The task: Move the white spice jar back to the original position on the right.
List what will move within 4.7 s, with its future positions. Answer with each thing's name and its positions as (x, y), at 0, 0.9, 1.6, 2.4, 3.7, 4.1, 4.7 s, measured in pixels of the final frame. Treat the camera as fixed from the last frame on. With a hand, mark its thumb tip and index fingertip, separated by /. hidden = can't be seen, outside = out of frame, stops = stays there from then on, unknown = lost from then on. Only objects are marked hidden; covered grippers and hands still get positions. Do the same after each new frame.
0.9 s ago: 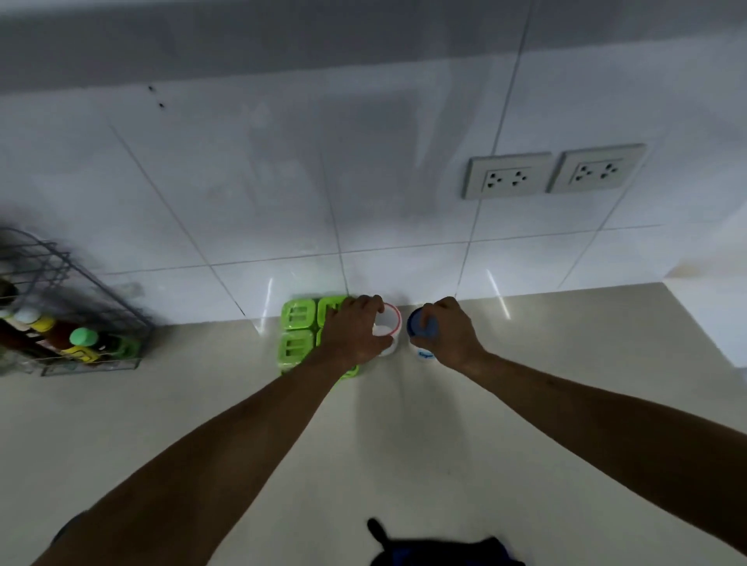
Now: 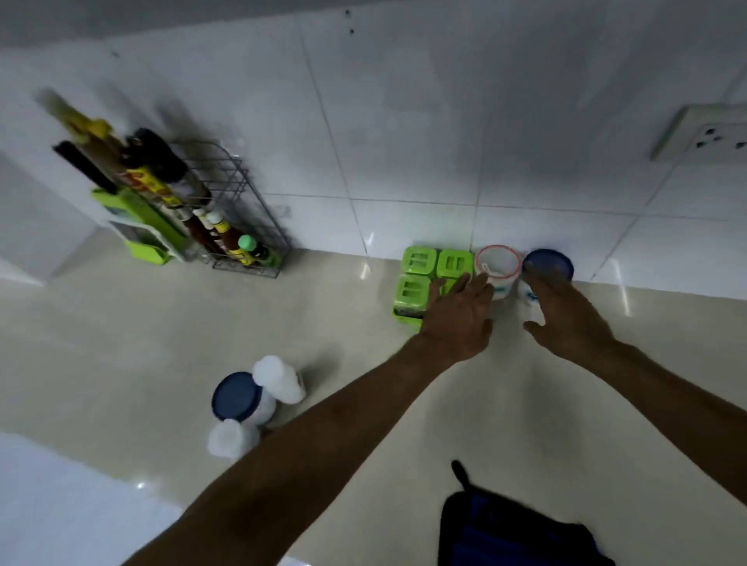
white jar with blue lid: (243, 400) (268, 376) (587, 331) (599, 275) (588, 281) stops
white salt shaker: (279, 379) (302, 378) (619, 349) (637, 297) (632, 290) stops
clear pepper shaker with black label: (233, 440) (233, 440) (233, 440) (233, 440) (233, 440) (326, 427) (491, 405)
left hand: (487, 324)/(488, 287) (273, 395)/(258, 357) (607, 352)/(585, 311) (596, 297)/(634, 274) unknown
right hand: (527, 325)/(527, 271) (289, 384)/(296, 356) (616, 348)/(623, 322) (654, 292)/(653, 262) (272, 492)/(264, 424) (231, 462)/(202, 448) (492, 411)/(508, 382)

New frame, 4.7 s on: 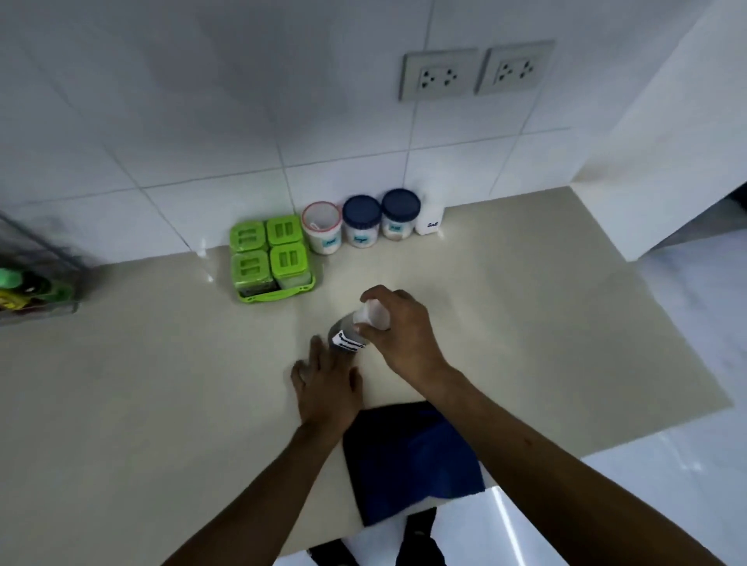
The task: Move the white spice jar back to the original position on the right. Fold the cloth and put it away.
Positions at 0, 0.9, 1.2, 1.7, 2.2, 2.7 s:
clear pepper shaker with black label: (356, 328) (465, 195) (464, 193) (465, 203) stops
left hand: (352, 371)/(346, 340) (389, 361)/(382, 312) (390, 361)/(383, 311) (389, 360)/(382, 310) (389, 357)/(380, 308) (423, 512)/(424, 468)
right hand: (357, 330)/(362, 303) (463, 198)/(464, 176) (455, 199)/(450, 163) (440, 199)/(434, 177) (442, 228)/(442, 186) (433, 493)/(436, 495)

